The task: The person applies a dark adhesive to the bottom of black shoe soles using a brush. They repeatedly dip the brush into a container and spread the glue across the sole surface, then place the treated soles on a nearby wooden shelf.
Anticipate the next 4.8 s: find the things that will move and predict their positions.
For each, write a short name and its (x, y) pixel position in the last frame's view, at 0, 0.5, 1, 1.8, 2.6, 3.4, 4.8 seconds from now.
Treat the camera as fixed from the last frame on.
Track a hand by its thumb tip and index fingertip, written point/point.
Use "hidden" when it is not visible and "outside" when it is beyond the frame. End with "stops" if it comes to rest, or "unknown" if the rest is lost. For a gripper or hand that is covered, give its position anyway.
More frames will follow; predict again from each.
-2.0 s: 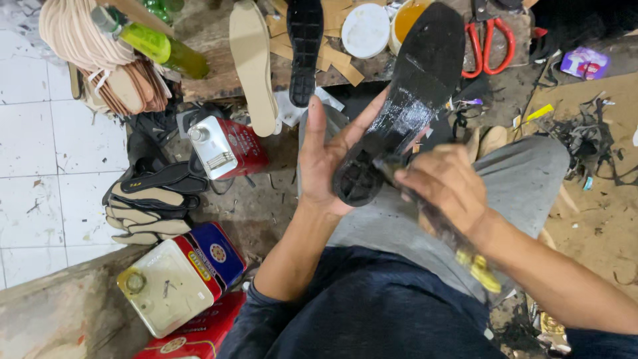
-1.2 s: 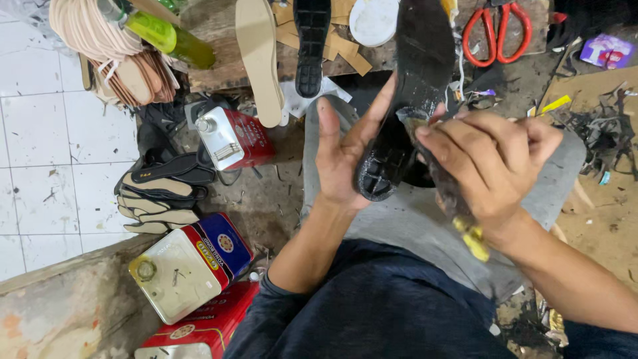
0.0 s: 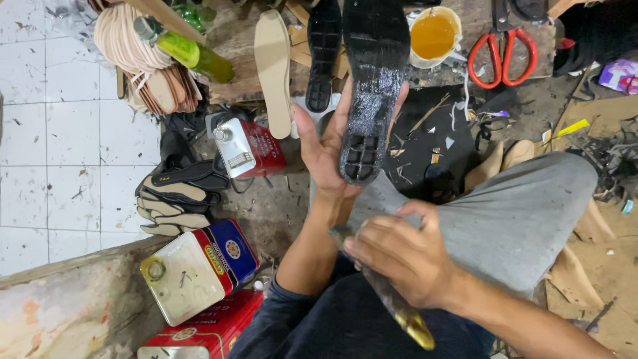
glue brush with yellow-tipped handle: (384, 289) (535, 224) (489, 170) (493, 166) (483, 167) (514, 192) (483, 161)
black round-toed shoe sole: (373, 85) (387, 84) outside hidden outside stops
black round-toed shoe sole: (322, 55) (322, 55) (322, 55) (328, 41) (326, 52) (326, 52) (343, 77)
left hand: (288, 110)/(369, 65) (302, 84)/(389, 61) outside (335, 26)/(325, 2) (377, 143)/(368, 119) (305, 102)/(315, 93) (348, 103)/(348, 46)
right hand: (375, 244)/(370, 226) (496, 195)/(505, 182) (474, 170)/(476, 160) (473, 165)/(472, 157) (464, 164)/(465, 155) (500, 190)/(507, 183) (462, 153)/(464, 152)

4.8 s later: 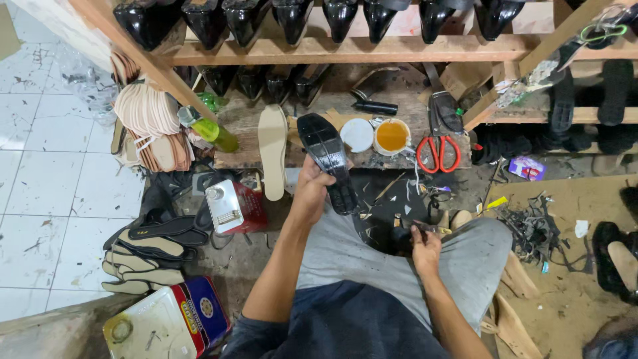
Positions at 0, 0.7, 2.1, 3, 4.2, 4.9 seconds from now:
glue brush with yellow-tipped handle: (427, 227) (444, 234) (440, 236) (493, 281) outside outside
black round-toed shoe sole: (327, 163) (337, 143) (352, 117) stops
left hand: (331, 182)/(332, 144) (345, 137)/(346, 122) (330, 144)/(308, 124) (442, 192)/(450, 170) (564, 52)/(546, 1) (563, 57)/(539, 10)
right hand: (412, 220)/(413, 220) (431, 226)/(430, 221) (430, 228)/(430, 224) (471, 275)/(507, 266) outside outside

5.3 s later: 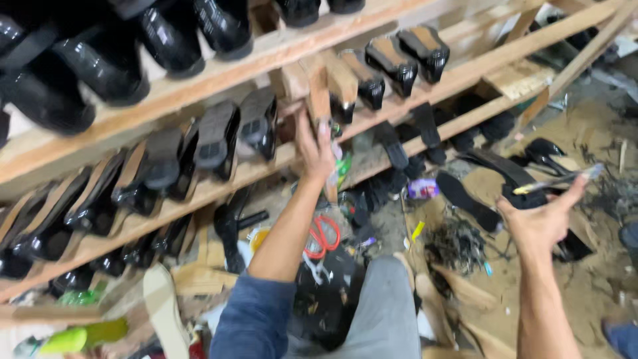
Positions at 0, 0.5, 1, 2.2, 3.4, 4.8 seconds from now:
glue brush with yellow-tipped handle: (558, 182) (429, 332) (456, 327) (352, 340) (309, 340) (325, 305)
stack of black square-toed soles: (513, 182) (395, 336) outside (301, 325) (229, 340) (246, 329)
left hand: (325, 119)/(302, 96) (373, 310)/(378, 290) outside (307, 348)/(308, 298) (214, 348)/(216, 308) (210, 343)/(233, 303)
right hand: (501, 201)/(592, 180) outside/(464, 326) (436, 327)/(483, 317) outside/(362, 326) outside/(318, 326) (293, 343)/(337, 288)

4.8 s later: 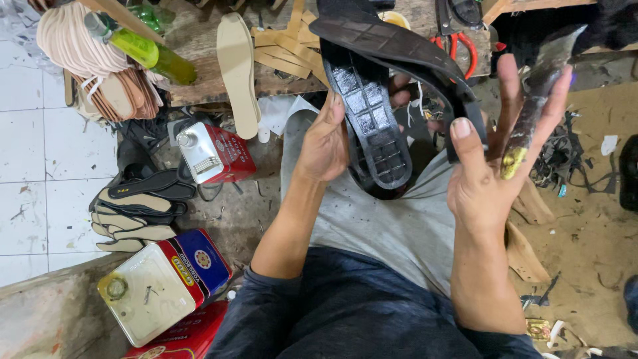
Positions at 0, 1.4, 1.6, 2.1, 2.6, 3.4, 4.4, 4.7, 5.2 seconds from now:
glue brush with yellow-tipped handle: (538, 100) (530, 99) (524, 102) (547, 148) (549, 134) (450, 194) outside (632, 55) (529, 129)
stack of black square-toed soles: (384, 100) (386, 81) (383, 82) (374, 112) (331, 125) (331, 130) (312, 186) (303, 189) (428, 106)
black square-toed shoe sole: hidden hidden hidden hidden (397, 208) (392, 183) outside outside outside
left hand: (338, 96)/(369, 65) (372, 113)/(370, 66) (383, 122)/(367, 66) (335, 131)/(322, 88) (336, 134)/(313, 89) (307, 159)/(331, 116) (305, 194)/(294, 169) (299, 196)/(304, 179) (419, 139)/(419, 97)
right hand: (457, 132)/(559, 86) (470, 130)/(540, 66) (470, 126)/(539, 65) (451, 180)/(555, 127) (466, 161)/(584, 129) (406, 218)/(472, 175) outside (576, 52)/outside (439, 149)/(573, 98)

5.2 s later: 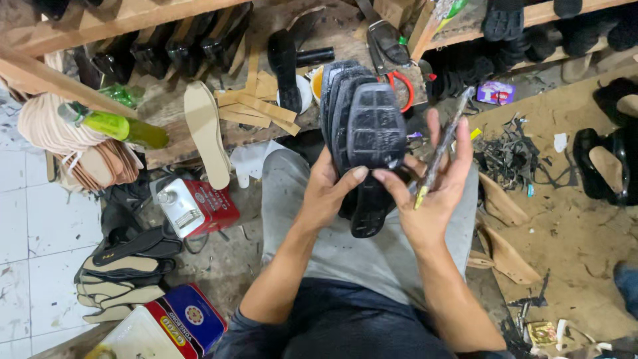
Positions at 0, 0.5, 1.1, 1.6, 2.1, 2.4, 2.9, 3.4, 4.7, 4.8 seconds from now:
glue brush with yellow-tipped handle: (444, 148) (434, 160) (414, 160) (402, 166) (401, 169) (394, 180) (421, 179) (451, 175) (405, 201) (420, 198)
stack of black square-toed soles: (364, 140) (348, 150) (355, 156) (333, 162) (331, 163) (334, 180) (323, 170) (309, 160) (347, 210) (349, 206)
left hand: (364, 168)/(358, 132) (329, 172)/(335, 145) (332, 178)/(339, 178) (306, 169)/(313, 164) (308, 164)/(319, 161) (327, 192)/(329, 179) (293, 167)/(300, 158) (287, 156)/(293, 145) (362, 218)/(346, 187) (355, 201)/(347, 174)
right hand: (381, 174)/(466, 120) (384, 172)/(448, 129) (380, 167)/(427, 133) (372, 177)/(401, 145) (372, 178)/(400, 144) (369, 185)/(393, 155) (387, 187)/(416, 151) (417, 186)/(446, 146) (372, 211)/(412, 180) (385, 210)/(432, 178)

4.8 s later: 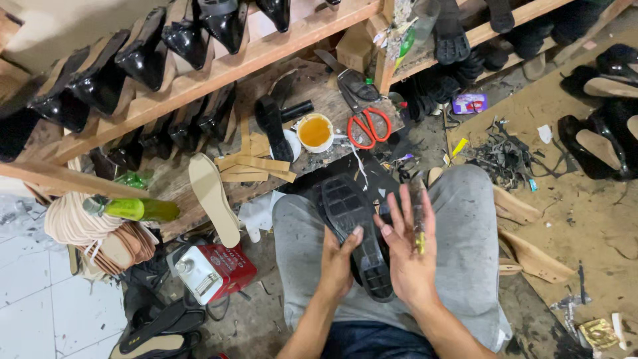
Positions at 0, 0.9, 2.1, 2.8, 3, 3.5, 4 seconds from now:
glue brush with yellow-tipped handle: (419, 214) (521, 229) hidden hidden outside (454, 172) (427, 180)
stack of black square-toed soles: (356, 236) (328, 75) (329, 88) stops
stack of black square-toed soles: hidden hidden hidden outside (510, 133) (358, 196) (343, 207)
left hand: (360, 230)/(347, 207) (326, 67)/(321, 67) unknown
right hand: (389, 233)/(424, 193) (499, 227)/(526, 207) outside outside (579, 184)/(633, 123) (407, 207)/(470, 152) (381, 206)/(434, 158)

